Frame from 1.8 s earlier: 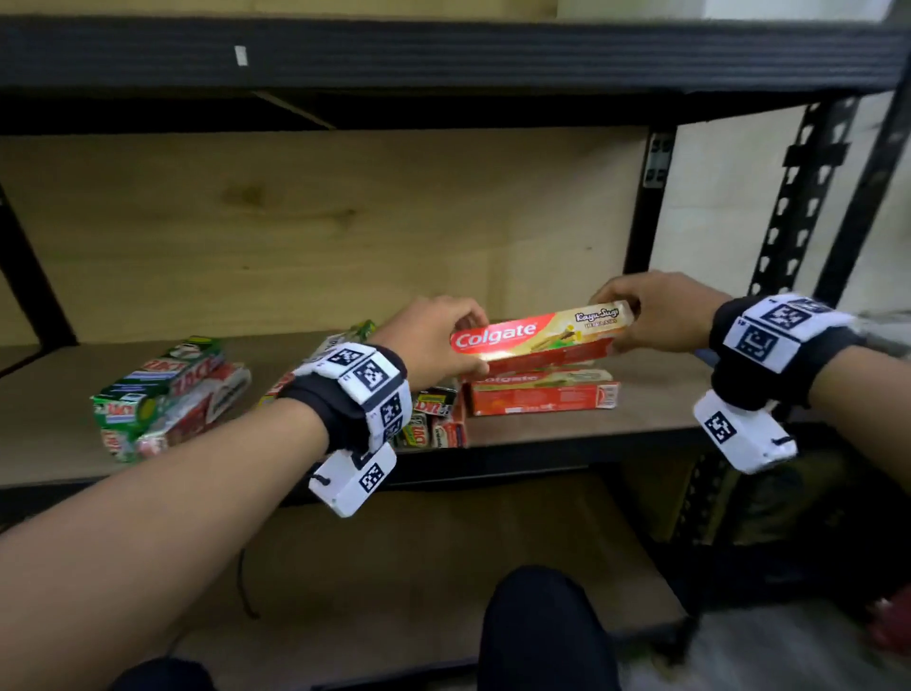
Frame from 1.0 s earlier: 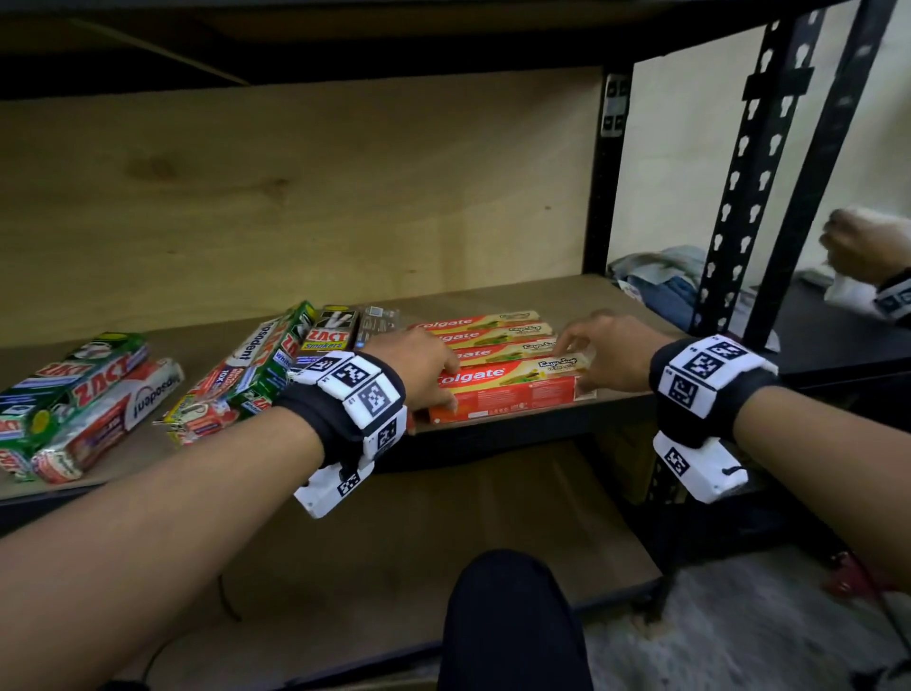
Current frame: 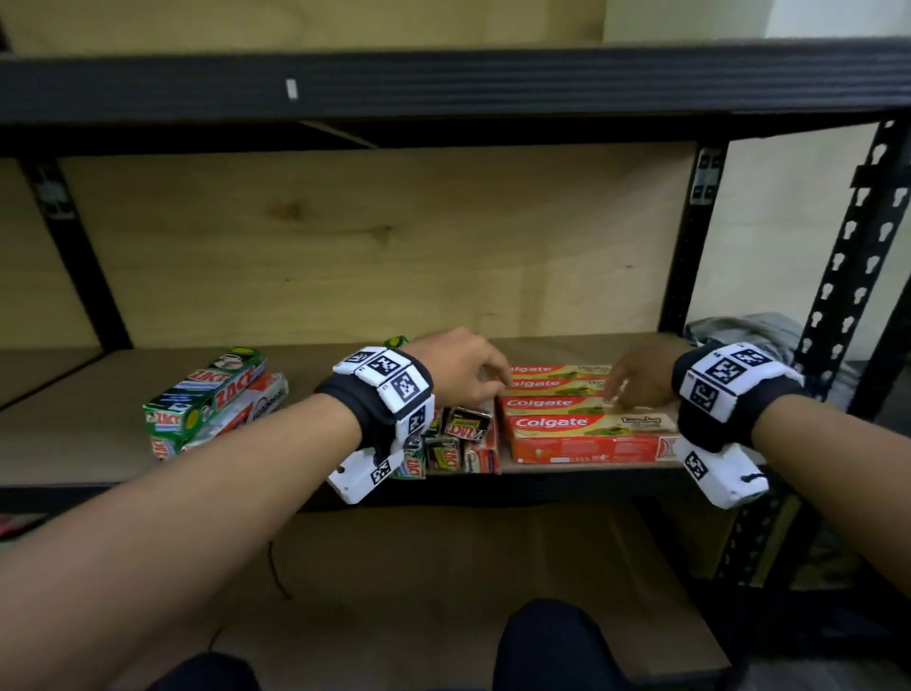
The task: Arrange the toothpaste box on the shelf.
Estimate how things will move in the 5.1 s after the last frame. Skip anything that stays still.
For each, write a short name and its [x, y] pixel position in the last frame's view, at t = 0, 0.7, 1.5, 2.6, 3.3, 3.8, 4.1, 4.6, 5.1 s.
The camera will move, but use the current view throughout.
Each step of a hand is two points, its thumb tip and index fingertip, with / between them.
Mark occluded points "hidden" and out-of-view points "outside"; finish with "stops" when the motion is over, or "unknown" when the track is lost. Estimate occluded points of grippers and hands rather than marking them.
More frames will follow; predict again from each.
dark Zact toothpaste box: [429, 384] [425, 397] [379, 353] [218, 401] [217, 404] [208, 407] stops
dark Zact toothpaste box: [468, 419] [464, 394] [426, 363] [253, 414] [246, 434] stops
red and white Pepsodent box: [373, 393] [373, 393] [373, 393] [373, 393] [373, 393] [373, 393] [328, 399] [338, 391] [333, 397]
red and white Pepsodent box: [481, 453] [481, 453] [481, 453] [481, 453] [481, 453] [481, 453] [481, 453] [481, 453] [494, 438]
left hand: [506, 383]/[514, 382] [453, 380]/[430, 367] [402, 335]/[385, 313] [235, 389]/[237, 377] [228, 390]/[234, 383] [316, 368]/[315, 369] [378, 390]/[367, 366] [378, 393]/[369, 383] [359, 395]/[355, 367]
right hand: [608, 397]/[608, 390] [439, 396]/[471, 397] [417, 364]/[443, 346] [235, 397]/[247, 401] [255, 392]/[258, 387] [399, 351]/[400, 349] [448, 384]/[463, 386] [431, 417]/[464, 408] [485, 420]/[490, 403]

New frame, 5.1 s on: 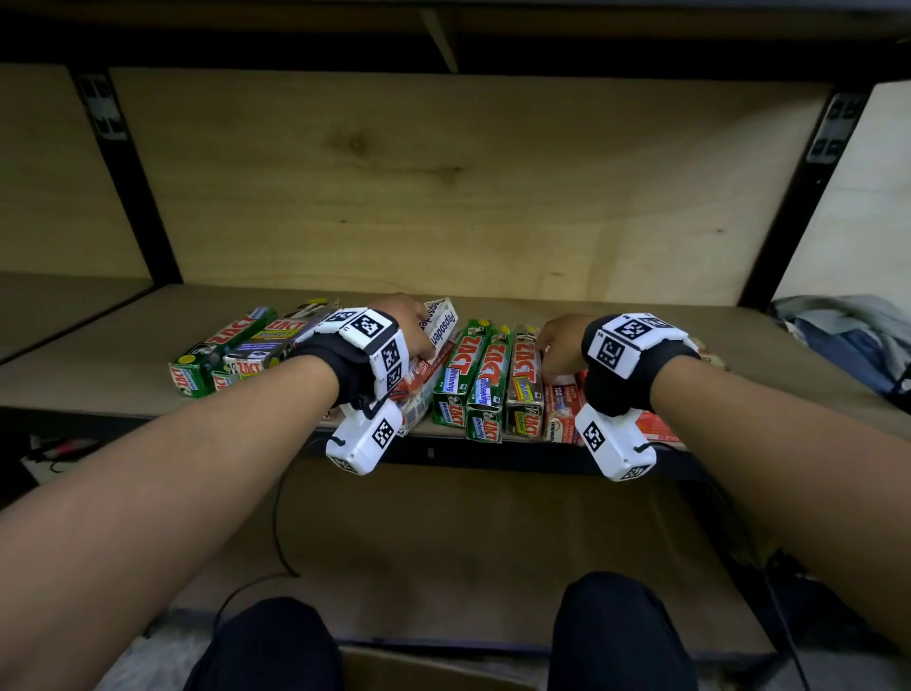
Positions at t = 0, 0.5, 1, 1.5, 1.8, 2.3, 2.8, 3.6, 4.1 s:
red and white Pepsodent box: [426, 349] [345, 331] [306, 326] [245, 305] [197, 318] [184, 321] [183, 313] [188, 331] [188, 331]
red and white Pepsodent box: [562, 406] [555, 409] [558, 352] [386, 305] [296, 302] [224, 318] [218, 330] stops
left hand: [433, 350]/[425, 319] [368, 332]/[362, 296] [334, 323]/[337, 290] [270, 302]/[274, 276] [212, 318]/[216, 290] [209, 318]/[218, 304] [222, 289]/[216, 328] [426, 320]/[412, 330] [486, 362]/[473, 340]
right hand: [548, 387]/[551, 368] [557, 383]/[558, 376] [553, 343]/[560, 330] [389, 305]/[405, 303] [313, 290]/[317, 289] [235, 299]/[243, 298] [246, 299]/[251, 300] [478, 313]/[483, 305] [514, 379]/[510, 373]

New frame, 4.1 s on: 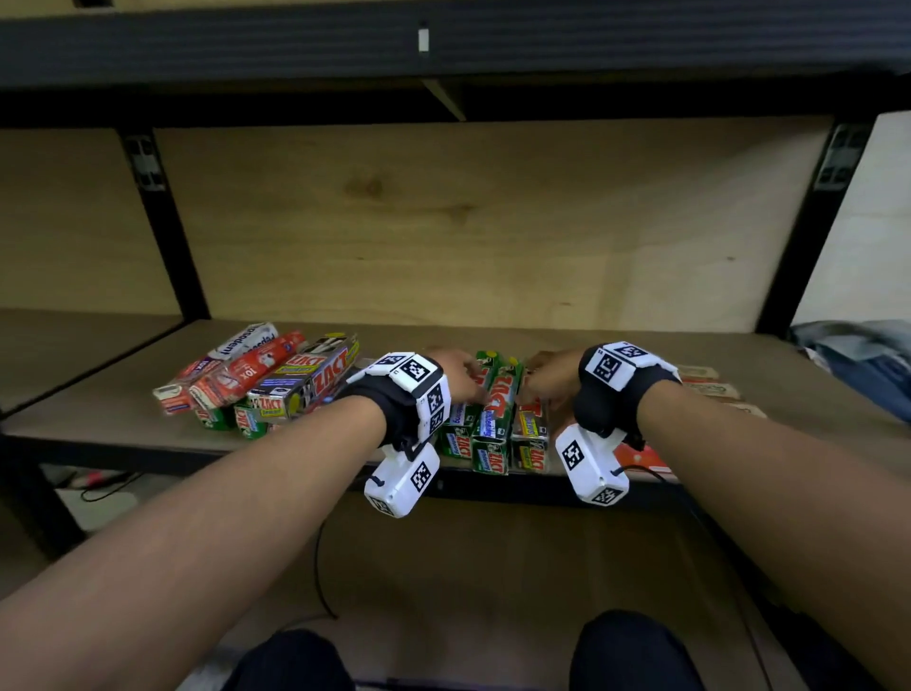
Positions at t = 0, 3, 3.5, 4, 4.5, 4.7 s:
blue and red toothpaste box: hidden hidden hidden [398, 434] [376, 393] [343, 387]
dark Zact toothpaste box: hidden [392, 384] [367, 361] [262, 335] [239, 351] [235, 356]
dark Zact toothpaste box: [531, 425] [188, 387] stops
left hand: [493, 394]/[481, 372] [412, 400]/[391, 386] [382, 360]/[380, 339] [284, 340]/[286, 312] [266, 338]/[273, 327] [265, 338]/[271, 343]

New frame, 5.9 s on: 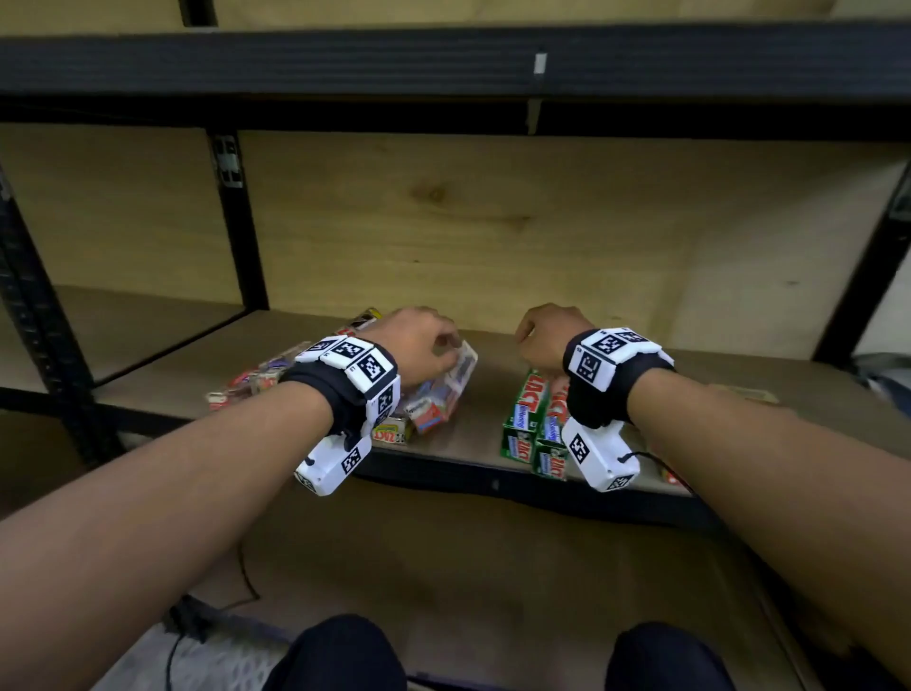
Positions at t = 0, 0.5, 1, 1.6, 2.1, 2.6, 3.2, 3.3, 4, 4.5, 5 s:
blue and red toothpaste box: [443, 389] [439, 411] [436, 433] stops
green Zact toothpaste box: [527, 415] [544, 412] [542, 437] [553, 442] [559, 444] [563, 441] [561, 436] [561, 432] [563, 415] [567, 406] [574, 402]
green Zact toothpaste box: [555, 427] [555, 426] [563, 429] [539, 395] [565, 411] [553, 400] [553, 400] [549, 395] [558, 389] [562, 383] [571, 378]
left hand: [458, 354]/[455, 346] [543, 405]/[545, 381] [476, 414]/[515, 407] [522, 437]/[528, 401] [512, 432]/[530, 404] [514, 434]/[530, 408] [505, 433]/[525, 398] [503, 431]/[526, 381] [515, 418]/[533, 388] [523, 397]/[532, 386] [531, 403]/[545, 379]
right hand: [527, 345]/[526, 349] [538, 406]/[560, 385] [545, 407]/[539, 378] [548, 400]/[525, 377] [565, 403]/[542, 403] [593, 453]/[581, 418] [596, 459]/[587, 427] [594, 455]/[582, 414] [604, 437]/[566, 389] [601, 427]/[560, 386] [615, 420]/[571, 382]

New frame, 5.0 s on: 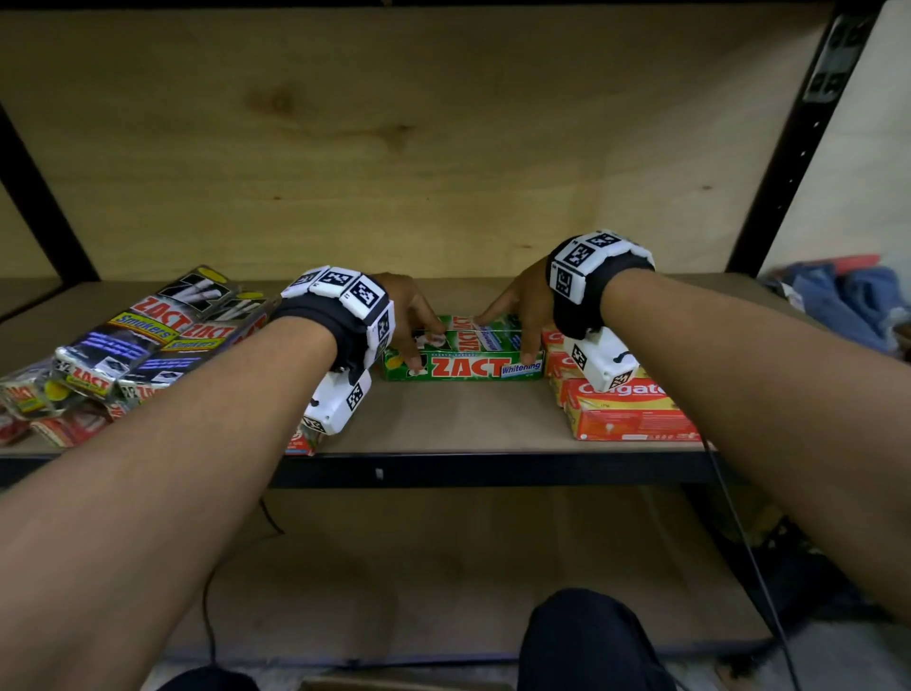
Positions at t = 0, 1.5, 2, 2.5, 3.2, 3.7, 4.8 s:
dark Zact toothpaste box: [192, 349] [192, 349] [181, 372] [184, 366] [238, 327] [302, 346] hidden
dark Zact toothpaste box: [145, 329] [144, 332] [146, 337] [138, 336] [180, 349] [251, 347] [238, 365]
dark Zact toothpaste box: [31, 388] [31, 388] [31, 388] [31, 388] [31, 388] [31, 388] [82, 355]
green Zact toothpaste box: [464, 360] hidden [386, 367] stops
left hand: [422, 364]/[442, 330] [132, 356]/[144, 300] [128, 355]/[136, 309] [125, 358]/[135, 308] [169, 362]/[178, 325] [255, 358]/[244, 324] [82, 359]/[69, 337]
right hand: [520, 372]/[474, 330] [179, 348]/[227, 344] [183, 352]/[180, 362] [211, 343]/[194, 361] [268, 327]/[263, 334] [319, 342]/[319, 340] [156, 297]/[172, 302]

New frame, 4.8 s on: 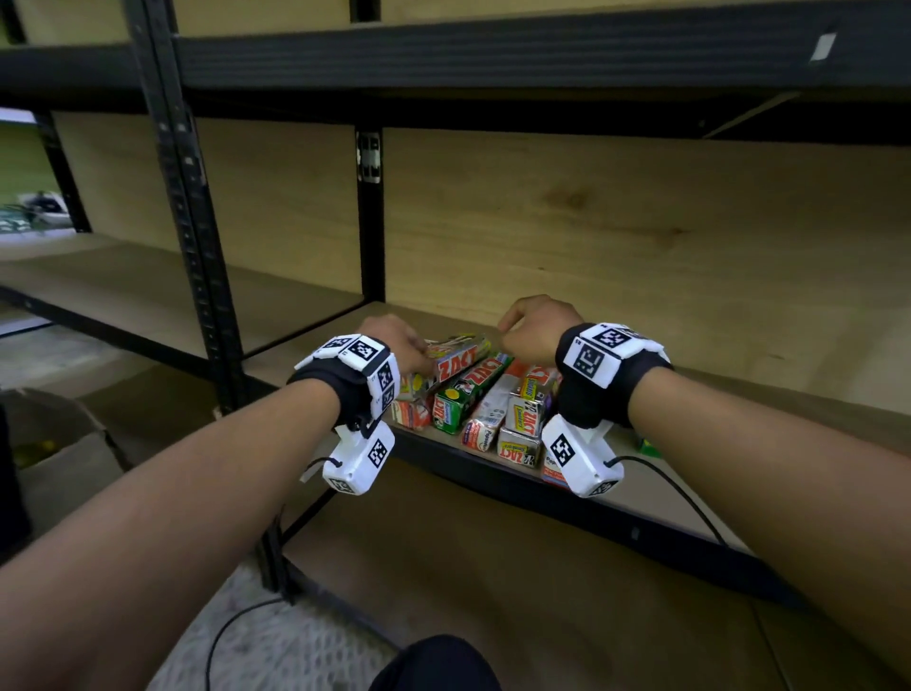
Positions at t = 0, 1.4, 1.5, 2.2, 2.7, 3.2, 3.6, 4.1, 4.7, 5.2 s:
dark Zact toothpaste box: [441, 365] [380, 357] [384, 357] [397, 343] [401, 341] [394, 347] [387, 353] [376, 362] stops
green Zact toothpaste box: [468, 390] [443, 386] [456, 374] [561, 339] [604, 371] [609, 370] [704, 390] [772, 486] [766, 490] [766, 490]
green Zact toothpaste box: hidden [433, 362] [433, 362] [433, 362] [433, 362] [436, 310] [506, 280] [637, 312] [691, 315] [698, 327]
left hand: [442, 368]/[426, 349] [383, 347]/[377, 341] [384, 347]/[379, 343] [425, 378]/[400, 354] [414, 378]/[387, 350] [435, 317]/[414, 308] [503, 293]/[481, 255] [637, 325]/[622, 285] [690, 332]/[682, 288] [671, 364]/[692, 296]
right hand: [510, 339]/[507, 343] [456, 367]/[459, 362] [469, 358]/[471, 362] [610, 358]/[566, 332] [596, 375]/[600, 366] [610, 384]/[597, 350] [703, 403]/[678, 365] [784, 494]/[746, 457] [854, 310]/[804, 334] [832, 383]/[849, 322]

